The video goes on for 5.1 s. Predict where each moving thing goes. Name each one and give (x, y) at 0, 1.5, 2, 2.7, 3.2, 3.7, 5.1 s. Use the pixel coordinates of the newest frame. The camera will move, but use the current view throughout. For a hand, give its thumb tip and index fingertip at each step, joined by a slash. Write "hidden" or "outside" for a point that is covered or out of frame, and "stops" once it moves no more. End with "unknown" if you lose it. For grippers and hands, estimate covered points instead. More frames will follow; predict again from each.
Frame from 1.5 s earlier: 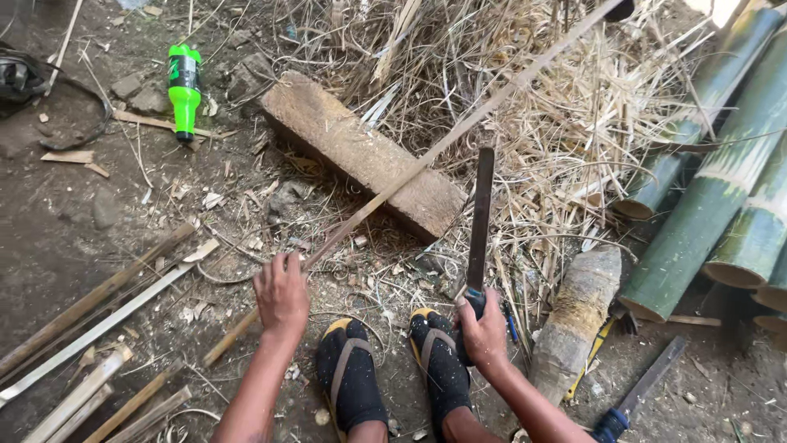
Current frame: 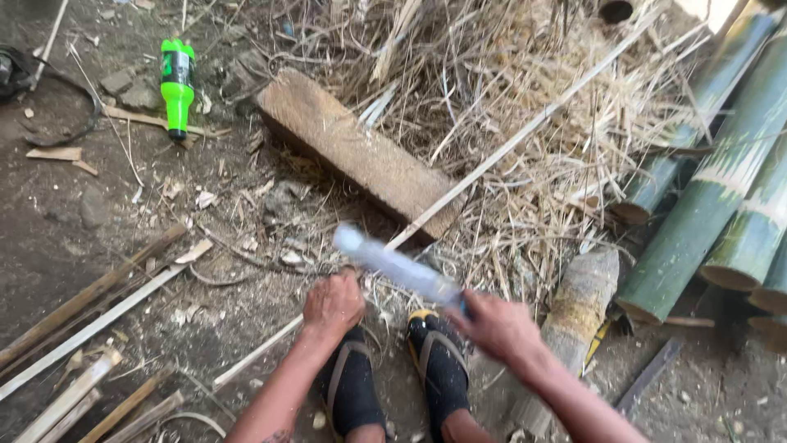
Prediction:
machete with blue and black handle: (416, 277) (408, 285) (411, 275) (500, 194) (548, 169) (421, 257) (400, 286)
long thin bamboo strip: (437, 207) (423, 217) (417, 219) (400, 230) (397, 223) (433, 204) (428, 215)
left hand: (353, 280)/(346, 281) (351, 297)/(349, 312) (353, 294)/(348, 314) (298, 326)/(294, 342) (261, 337)/(260, 343) (354, 284)/(354, 288) (350, 279)/(347, 290)
right hand: (455, 290)/(474, 292) (442, 311)/(458, 313) (445, 310)/(467, 308) (511, 233)/(526, 246) (550, 203)/(566, 227) (443, 301)/(464, 298) (437, 303)/(452, 295)

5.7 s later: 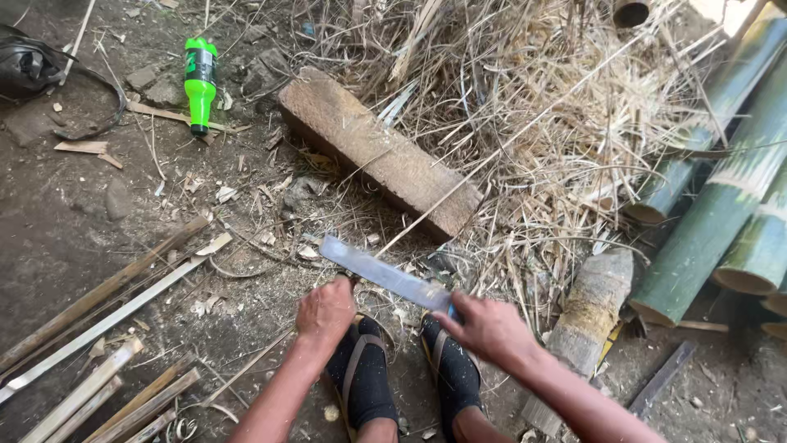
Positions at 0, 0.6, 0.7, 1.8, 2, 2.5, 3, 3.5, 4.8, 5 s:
machete with blue and black handle: (403, 284) (458, 215) (510, 179) (456, 215) (436, 234) (468, 203) (479, 203) (466, 220) (468, 217) (405, 277)
long thin bamboo strip: (428, 214) (402, 222) (389, 231) (382, 253) (375, 251) (330, 278) (305, 299) (336, 280) (325, 284) (366, 261)
left hand: (337, 283)/(335, 293) (293, 317)/(283, 318) (267, 342)/(266, 352) (374, 263)/(374, 276) (361, 264)/(360, 274) (313, 298)/(307, 317) (276, 323)/(278, 322) (326, 289)/(318, 302) (305, 297)/(299, 309) (343, 277)/(343, 286)
right hand: (447, 295)/(465, 295) (483, 253)/(498, 253) (518, 215)/(534, 232) (470, 258)/(483, 270) (464, 267)/(483, 270) (479, 248)/(497, 257) (505, 244)/(515, 250) (484, 259)/(495, 260) (489, 261)/(501, 265) (439, 302)/(456, 300)

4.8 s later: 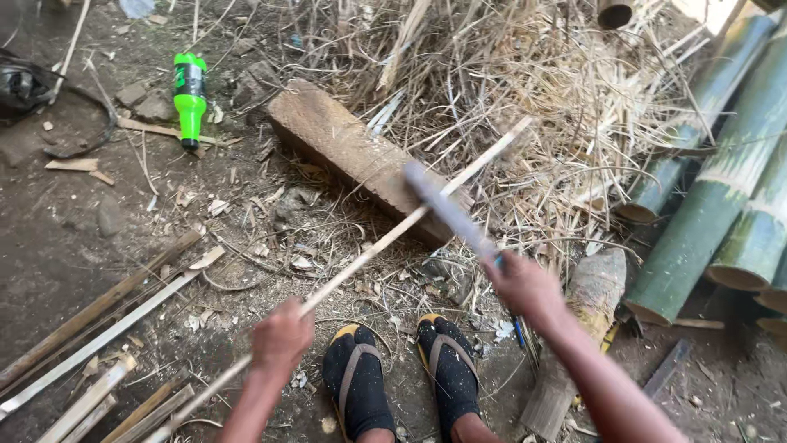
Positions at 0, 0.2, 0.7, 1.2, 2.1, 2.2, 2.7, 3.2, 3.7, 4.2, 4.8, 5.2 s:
machete with blue and black handle: (461, 226) (400, 287) (415, 257) (408, 282) (394, 293) (419, 263) (506, 189) (517, 189) (452, 252) (436, 256) (452, 242) (439, 237)
long thin bamboo strip: (322, 295) (363, 271) (351, 278) (344, 293) (359, 282) (340, 298) (307, 325) (289, 338) (343, 162) (339, 174) (38, 256) (291, 259)
left hand: (303, 309)/(298, 321) (341, 289)/(340, 297) (336, 292)/(337, 304) (316, 318)/(315, 327) (344, 302)/(343, 309) (326, 323)/(325, 331) (284, 350)/(280, 358) (255, 372)/(251, 373) (311, 272)/(299, 264) (265, 362)/(260, 374) (35, 261)/(103, 274) (309, 237)/(320, 238)
right hand: (483, 269)/(495, 273) (433, 311)/(451, 309) (438, 302)/(454, 293) (452, 304)/(467, 293) (435, 309)/(449, 294) (451, 295)/(469, 289) (520, 223)/(530, 236) (530, 224)/(541, 242) (464, 252)/(455, 277) (449, 284)/(442, 312) (456, 299)/(445, 312) (445, 296)/(464, 300)

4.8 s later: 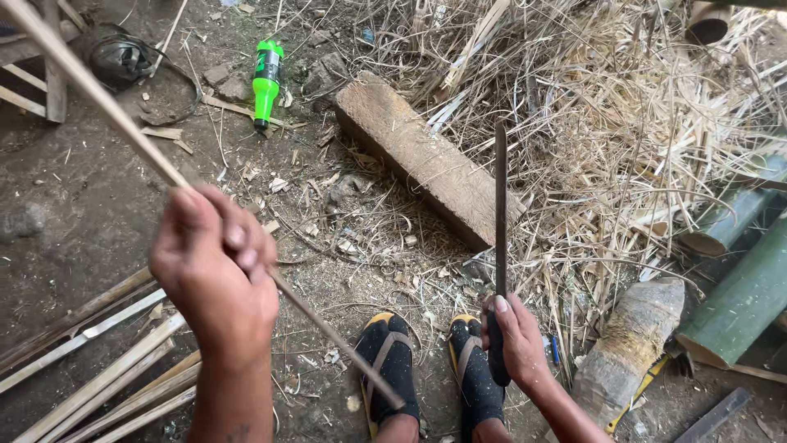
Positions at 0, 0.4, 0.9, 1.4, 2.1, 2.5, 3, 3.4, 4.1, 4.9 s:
machete with blue and black handle: (500, 246) (488, 241) (499, 236) (460, 280) (456, 286) (457, 278) (474, 258) (515, 226) (537, 222) (501, 243)
long thin bamboo strip: (184, 191) (350, 239) (375, 294) (433, 272) (416, 282) (410, 281) (406, 280) (379, 296) (377, 307) (367, 295)
left hand: (181, 194)/(224, 213) (368, 222)/(378, 224) (361, 305)/(361, 296) (417, 287)/(412, 305) (403, 302)/(395, 314) (395, 304)/(389, 312) (397, 298)/(389, 302) (368, 319)/(360, 328) (374, 322)/(356, 341) (358, 295)/(344, 321)
right hand: (499, 301)/(485, 313) (487, 298)/(505, 306) (510, 281)/(532, 279) (490, 307)/(514, 317) (499, 302)/(516, 302) (501, 295)/(518, 296) (496, 295)/(520, 296) (522, 273)/(540, 281) (548, 257)/(567, 276) (532, 281)/(546, 299)

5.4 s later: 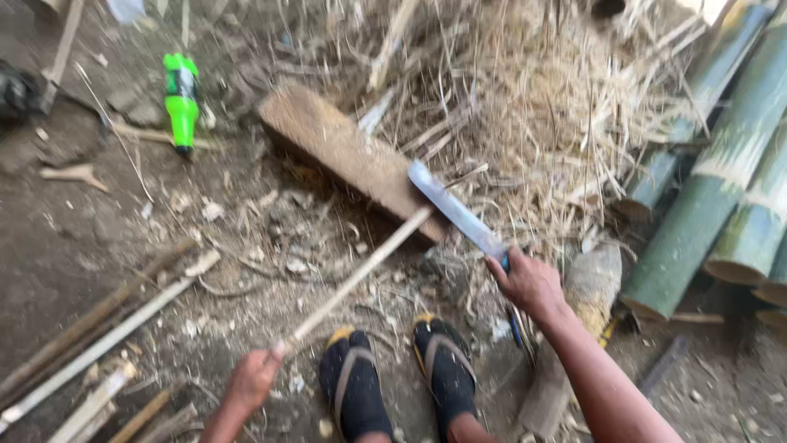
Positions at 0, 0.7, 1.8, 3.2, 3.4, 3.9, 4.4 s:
machete with blue and black handle: (469, 224) (464, 224) (451, 248) (460, 233) (392, 301) (398, 272) (403, 284)
long thin bamboo strip: (301, 332) (325, 337) (256, 246) (341, 302) (346, 298) (344, 290) (315, 314)
left hand: (279, 345)/(275, 368) (405, 298)/(404, 294) (298, 222)/(313, 236) (320, 326)/(318, 334) (338, 307)/(334, 318) (328, 309)/(327, 322) (294, 336)/(285, 355)
right hand: (480, 265)/(500, 277) (472, 260)/(494, 272) (466, 297)/(474, 298) (468, 284)/(488, 276) (436, 320)/(455, 316) (429, 314)/(447, 302) (451, 307)/(468, 301)

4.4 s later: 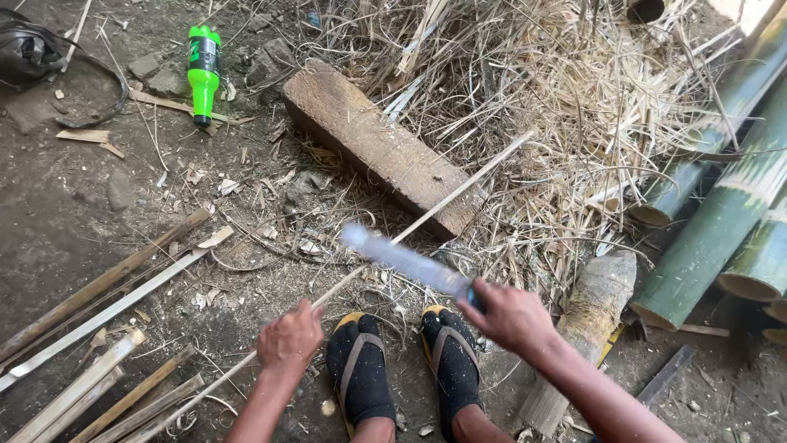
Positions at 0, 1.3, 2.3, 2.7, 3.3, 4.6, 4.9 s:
machete with blue and black handle: (424, 271) (409, 290) (449, 235) (409, 279) (488, 200) (411, 276) (407, 275)
long thin bamboo strip: (332, 292) (371, 268) (373, 266) (376, 268) (335, 283) (376, 268) (370, 264)
left hand: (311, 311)/(300, 328) (361, 290)/(353, 300) (361, 283)/(357, 295) (360, 281)/(357, 287) (299, 308)/(303, 319) (359, 274)/(353, 288) (343, 283)/(339, 297)
right hand: (471, 298)/(488, 293) (452, 310)/(464, 287) (480, 279)/(490, 284) (449, 306)/(468, 293) (504, 244)/(520, 252) (452, 295)/(467, 281) (456, 296)/(474, 293)

